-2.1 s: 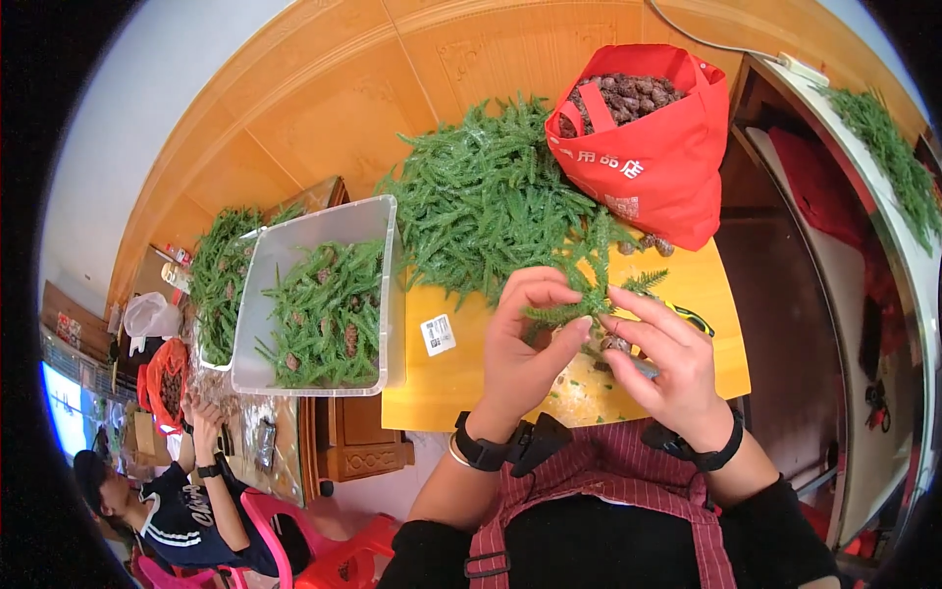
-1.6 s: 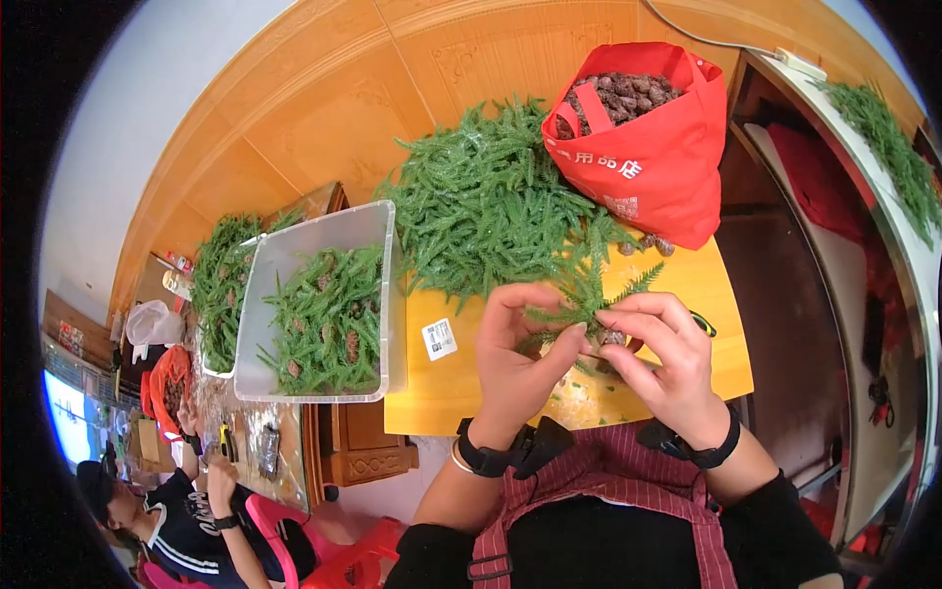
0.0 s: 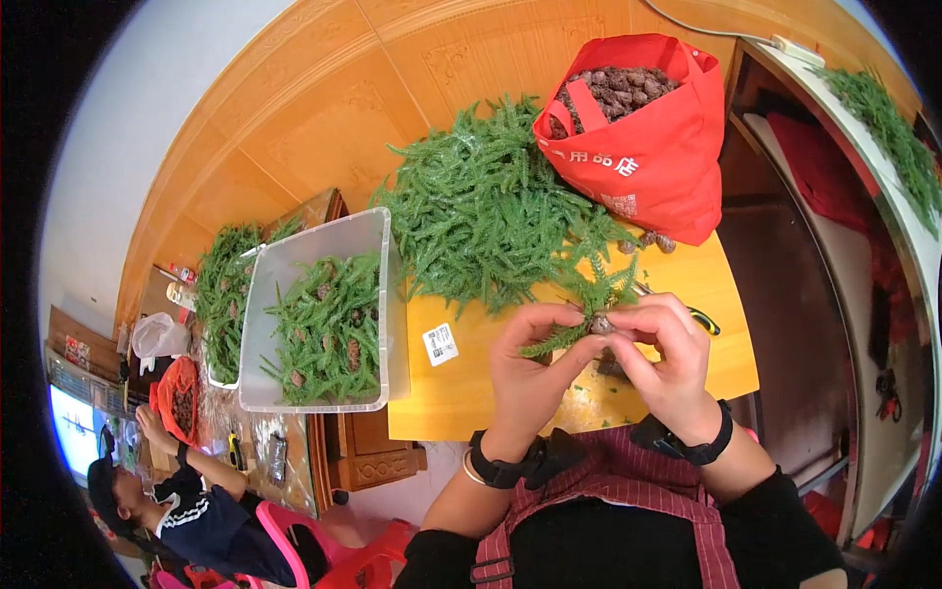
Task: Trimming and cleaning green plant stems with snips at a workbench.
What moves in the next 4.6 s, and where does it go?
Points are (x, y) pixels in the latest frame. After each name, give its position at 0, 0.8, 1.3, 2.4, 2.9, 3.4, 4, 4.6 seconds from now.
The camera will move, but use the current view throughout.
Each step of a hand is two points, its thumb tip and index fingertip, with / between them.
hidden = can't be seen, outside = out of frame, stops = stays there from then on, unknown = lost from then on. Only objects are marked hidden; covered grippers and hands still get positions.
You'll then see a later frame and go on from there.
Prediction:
green artificial pine sprig: (592, 312) (602, 341) (610, 365) (616, 364) (614, 349) (609, 348) (613, 395) (606, 412)
small brown pine cone: (601, 324) hidden hidden hidden hidden (609, 361) (599, 406) (593, 416)
yellow and black needle-nose pliers: (695, 315) (695, 315) (695, 315) (695, 315) (695, 315) (663, 314) (749, 306) (687, 364)
left hand: (598, 344)/(572, 320) (601, 372)/(594, 351) (604, 394)/(601, 373) (614, 385)/(609, 359) (610, 362)/(600, 338) (605, 363)/(594, 331) (595, 412)/(597, 371) (589, 432)/(598, 389)
right hand: (614, 340)/(619, 317) (631, 358)/(621, 315) (643, 367)/(642, 339) (630, 371)/(634, 350) (643, 343)/(644, 316) (687, 345)/(691, 323) (754, 339)/(761, 337) (709, 392)/(716, 371)

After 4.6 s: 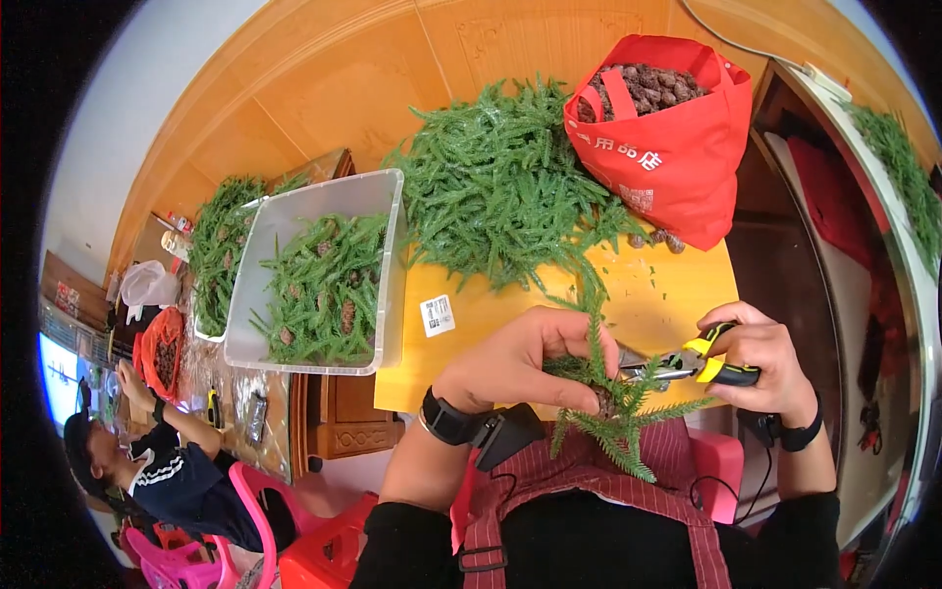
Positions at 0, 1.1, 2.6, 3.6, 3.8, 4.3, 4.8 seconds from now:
green artificial pine sprig: (615, 398) (599, 327) (606, 335) (598, 348) (599, 356) (590, 371) (616, 327)
yellow and black needle-nose pliers: (693, 361) (697, 342) (688, 346) (684, 348) (683, 355) (674, 364) (680, 339)
left hand: (596, 417)/(610, 373) (614, 348)/(609, 315) (625, 358)/(631, 293) (612, 340)/(604, 312) (611, 349)/(602, 315) (607, 360)/(592, 347) (588, 319)/(590, 308)
right hand: (711, 392)/(720, 372) (700, 376)/(729, 366) (692, 387)/(708, 368) (689, 390)/(710, 374) (689, 393)/(713, 376) (682, 399)/(704, 378) (684, 382)/(711, 371)

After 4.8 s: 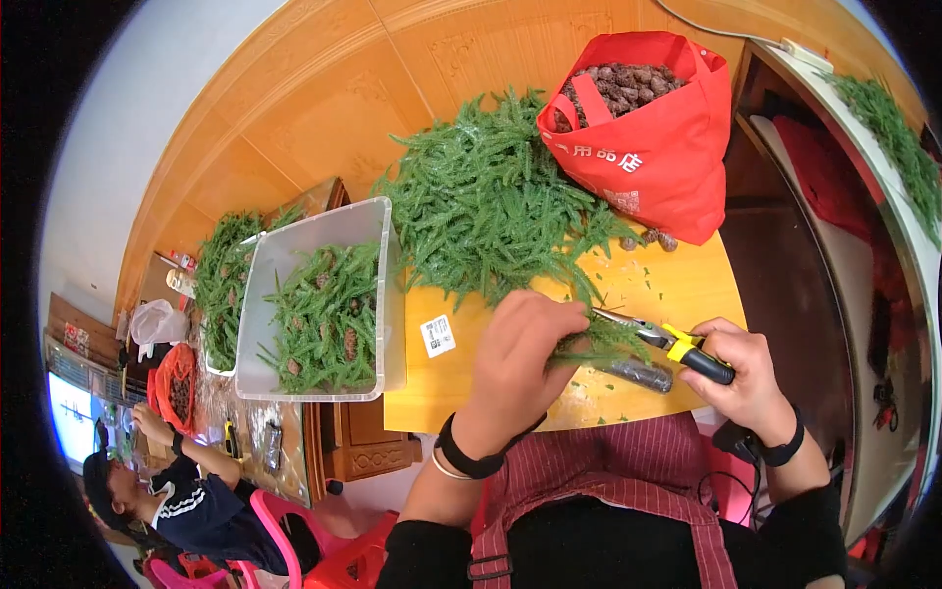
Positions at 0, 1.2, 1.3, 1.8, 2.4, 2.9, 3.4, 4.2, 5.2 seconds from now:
green artificial pine sprig: (601, 339) (606, 335) (604, 338) (580, 367) (581, 335) (578, 372) (591, 343) (587, 340) (582, 358)
left hand: (574, 333)/(572, 323) (577, 332)/(579, 321) (574, 334)/(576, 323) (580, 351)/(575, 324) (575, 335)/(569, 315) (576, 348)/(588, 323) (578, 337)/(576, 321) (576, 334)/(573, 308) (576, 342)/(580, 319)

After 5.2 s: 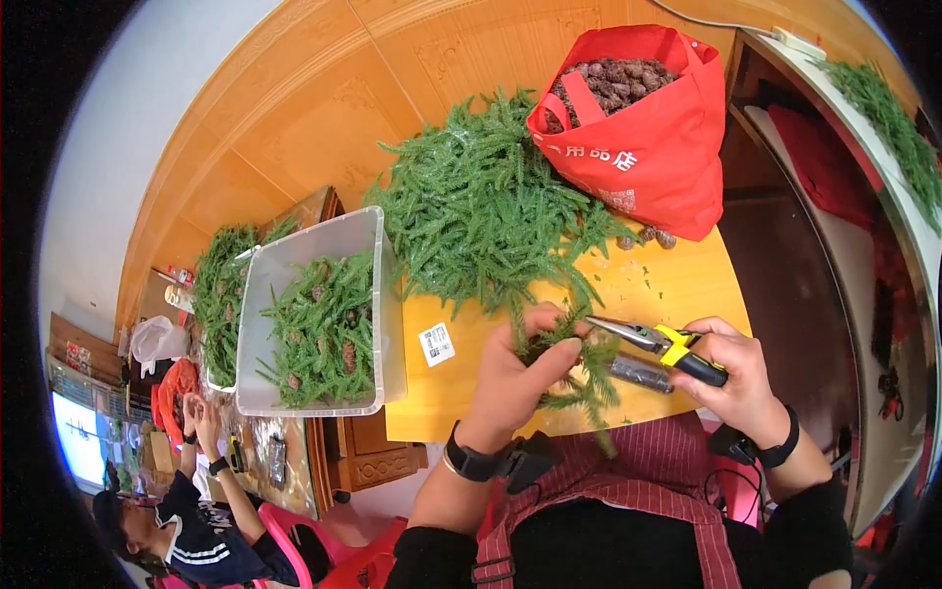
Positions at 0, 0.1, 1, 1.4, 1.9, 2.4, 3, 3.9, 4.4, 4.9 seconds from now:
green artificial pine sprig: (581, 365) (588, 344) (562, 380) (558, 384) (578, 352) (576, 352) (573, 352) (577, 386) (582, 412) (567, 396)
yellow and black needle-nose pliers: (667, 345) (664, 343) (661, 353) (663, 357) (666, 343) (669, 345) (672, 354) (683, 400) (686, 419) (691, 396)
left hand: (575, 350)/(578, 326) (575, 344)/(572, 320) (561, 345)/(579, 330) (558, 357)/(584, 340) (574, 351)/(570, 327) (569, 353)/(564, 328) (566, 349)/(561, 328) (567, 375)/(572, 374) (570, 395)/(595, 384) (572, 396)/(566, 374)
right hand: (669, 389)/(701, 374) (668, 386)/(699, 374) (670, 400)/(692, 379) (668, 403)/(695, 376) (670, 395)/(693, 371) (671, 392)/(694, 372) (677, 407)/(711, 375) (718, 403)/(709, 424) (728, 386)/(725, 447) (728, 427)/(719, 430)

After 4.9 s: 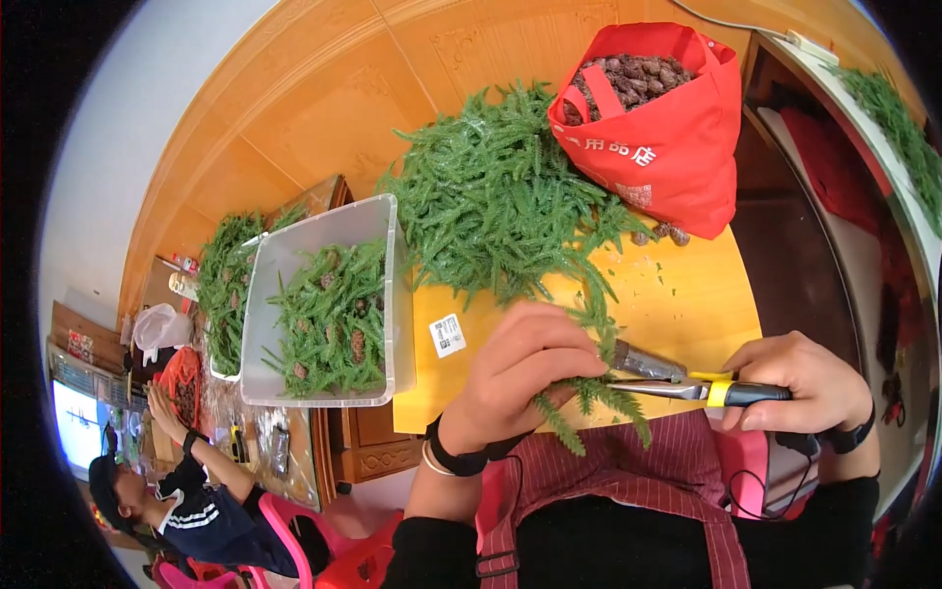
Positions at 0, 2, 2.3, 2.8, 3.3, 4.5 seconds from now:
green artificial pine sprig: (592, 387) (590, 358) (597, 354) (596, 356) (589, 359) (605, 373)
yellow and black needle-nose pliers: (709, 392) (691, 360) (691, 350) (699, 343) (698, 351) (710, 356)
left hand: (596, 388)/(590, 365) (603, 360)/(588, 340) (605, 350)/(591, 331) (601, 353)/(591, 335) (596, 358)/(590, 338) (601, 370)/(609, 348)
right hand: (745, 423)/(735, 427) (700, 403)/(740, 382) (700, 401)/(725, 374) (715, 389)/(740, 356) (717, 382)/(753, 362) (717, 392)/(744, 358)

